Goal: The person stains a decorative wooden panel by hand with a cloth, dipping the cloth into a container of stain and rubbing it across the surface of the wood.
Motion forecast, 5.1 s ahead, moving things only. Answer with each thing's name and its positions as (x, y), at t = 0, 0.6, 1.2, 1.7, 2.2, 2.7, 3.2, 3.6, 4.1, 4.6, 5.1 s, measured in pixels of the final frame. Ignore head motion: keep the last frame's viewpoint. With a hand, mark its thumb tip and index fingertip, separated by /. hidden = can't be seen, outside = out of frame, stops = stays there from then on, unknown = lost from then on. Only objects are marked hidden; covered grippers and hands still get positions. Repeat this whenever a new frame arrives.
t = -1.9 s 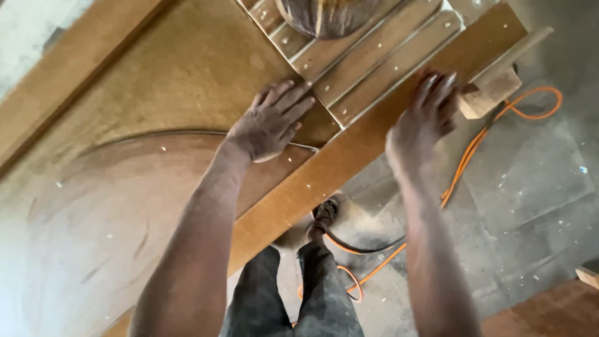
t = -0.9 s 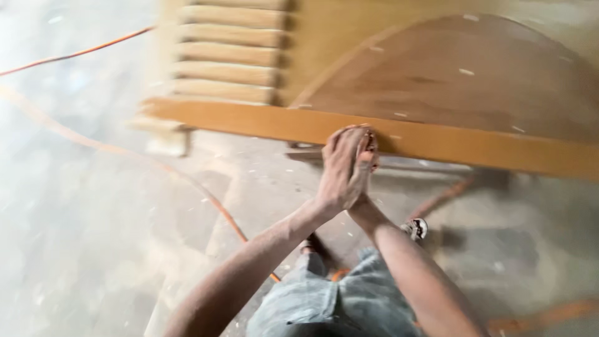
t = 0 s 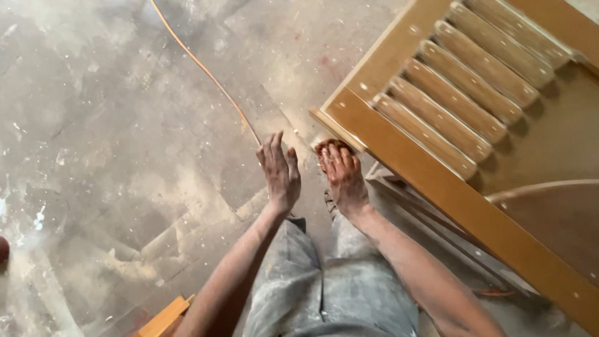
reddish-brown striped staining cloth: (335, 153) (364, 174) (364, 173) (313, 117) (390, 191) (328, 120) (341, 125) (382, 145) (532, 267) outside (572, 300)
left hand: (292, 152)/(280, 135) (238, 125)/(238, 111) (231, 133)/(231, 120) (225, 150)/(225, 133) (228, 163)/(229, 146) (259, 164)/(260, 143) (289, 159)/(290, 135) (306, 164)/(305, 138) (402, 220)/(416, 193) (485, 270)/(497, 247) (553, 256)/(568, 242)
right hand: (336, 170)/(323, 146) (362, 191)/(356, 167) (361, 191)/(351, 171) (325, 134)/(318, 129) (385, 216)/(370, 191) (324, 136)/(316, 112) (341, 135)/(325, 116) (369, 160)/(366, 135) (509, 279)/(529, 253) outside (553, 313)/(571, 280)

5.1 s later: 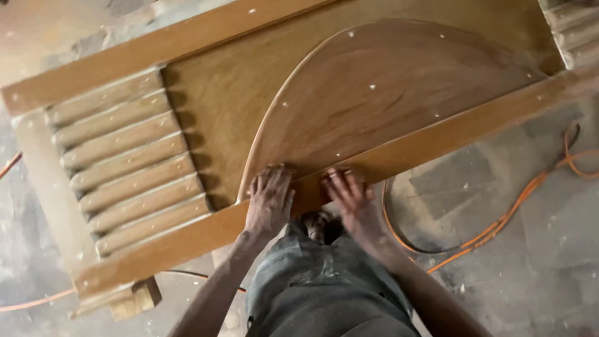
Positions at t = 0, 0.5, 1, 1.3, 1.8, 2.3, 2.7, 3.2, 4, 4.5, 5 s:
reddish-brown striped staining cloth: (343, 184) (524, 104) outside (597, 71) (587, 86) outside outside outside outside outside outside
left hand: (291, 191)/(287, 172) (390, 163)/(388, 145) (557, 120)/(551, 108) (533, 104)/(534, 83) (452, 90)/(444, 76) (514, 73)/(506, 58) outside (585, 59)/(567, 33) (560, 49)/(546, 23) (567, 47)/(548, 17) (548, 40)/(537, 16)
right hand: (348, 203)/(326, 179) (513, 123)/(514, 92) outside (579, 95)/(594, 55) outside outside outside outside outside outside outside

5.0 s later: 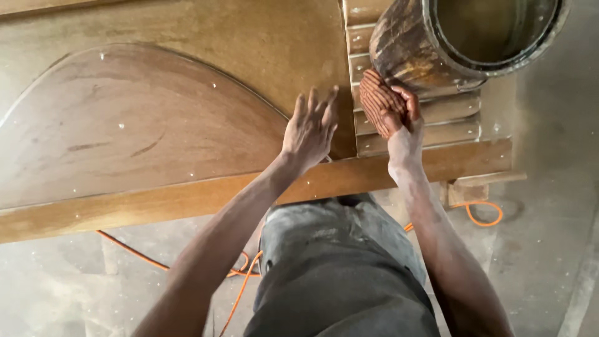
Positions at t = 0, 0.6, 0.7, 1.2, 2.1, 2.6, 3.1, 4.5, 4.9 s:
reddish-brown striped staining cloth: (380, 102) (384, 110) (386, 113) (386, 112) (388, 117) (389, 114) (389, 103) (351, 120) (376, 118)
left hand: (339, 125)/(335, 93) (351, 123)/(341, 90) (348, 140)/(336, 108) (353, 143)/(342, 115) (355, 82)/(337, 48) (346, 97)/(338, 63) (336, 122)/(333, 88) (334, 56)/(330, 17) (334, 78)/(342, 49)
right hand: (384, 116)/(392, 90) (390, 122)/(396, 98) (392, 122)/(398, 98) (391, 126)/(396, 100) (392, 133)/(398, 107) (392, 129)/(400, 104) (390, 116)/(399, 91) (350, 133)/(366, 104) (374, 129)/(399, 101)

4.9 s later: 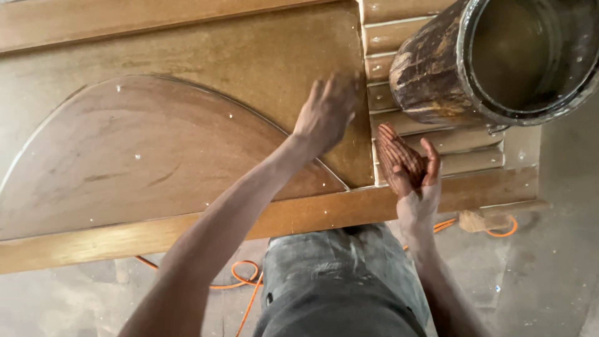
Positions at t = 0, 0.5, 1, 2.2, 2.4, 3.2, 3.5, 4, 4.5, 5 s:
reddish-brown striped staining cloth: (398, 155) (396, 149) (407, 152) (409, 161) (410, 172) (419, 173) (426, 175) (421, 161) (407, 167) (379, 155)
left hand: (352, 109)/(360, 80) (352, 79)/(351, 40) (353, 169)/(356, 134) (368, 175)/(366, 144) (362, 206)/(362, 170) (356, 192)/(363, 161) (370, 132)/(361, 94) (346, 178)/(362, 157) (366, 150)/(363, 113) (268, 93)/(266, 62)
right hand: (396, 167)/(422, 139) (396, 160)/(425, 133) (406, 164)/(436, 136) (408, 178)/(438, 156) (407, 181)/(437, 160) (416, 182)/(449, 161) (423, 186)/(454, 169) (420, 174)/(451, 155) (406, 177)/(433, 156) (379, 168)/(402, 142)

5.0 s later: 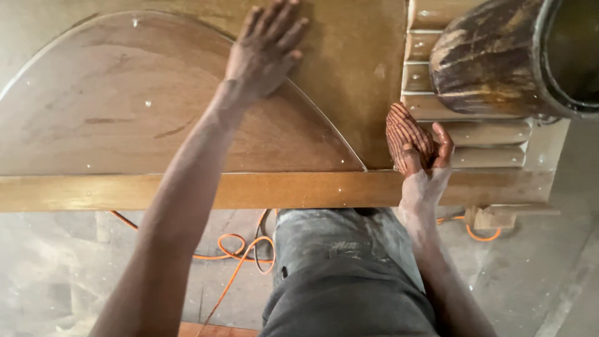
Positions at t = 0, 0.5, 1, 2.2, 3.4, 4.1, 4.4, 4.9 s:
reddish-brown striped staining cloth: (408, 137) (364, 124) (318, 155) hidden outside (591, 71) outside outside
left hand: (299, 54)/(302, 19) (86, 84)/(53, 68) (211, 147)/(185, 122) (225, 144)/(201, 119) (230, 141)/(208, 115) (525, 162)/(503, 95) (571, 154)/(522, 93) (559, 159)/(512, 92)
right hand: (407, 149)/(434, 126) (368, 138)/(389, 105) (347, 165)/(322, 146) (542, 58)/(559, 31) (598, 51)/(591, 20) outside/(572, 61) outside/(574, 74) outside/(584, 48)

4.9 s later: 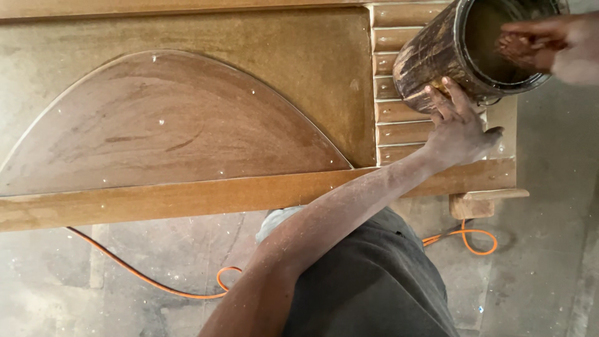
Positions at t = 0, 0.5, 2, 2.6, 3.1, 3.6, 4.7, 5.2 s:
reddish-brown striped staining cloth: (522, 47) (527, 77) (549, 75) (540, 64) (536, 29) (544, 34) hidden (307, 160)
left hand: (503, 133)/(455, 85) (488, 138)/(460, 97) (463, 132)/(443, 76) (441, 129)/(438, 76) (408, 81)/(423, 46) (393, 73)/(404, 43) (271, 113)/(260, 81) (150, 163)/(133, 144)
right hand: (531, 80)/(502, 49) (541, 90)/(501, 70) (533, 88)/(514, 75) (537, 74)/(520, 69) (524, 47)/(506, 43) (507, 44)/(495, 35) (457, 111)/(451, 90) (333, 173)/(301, 167)

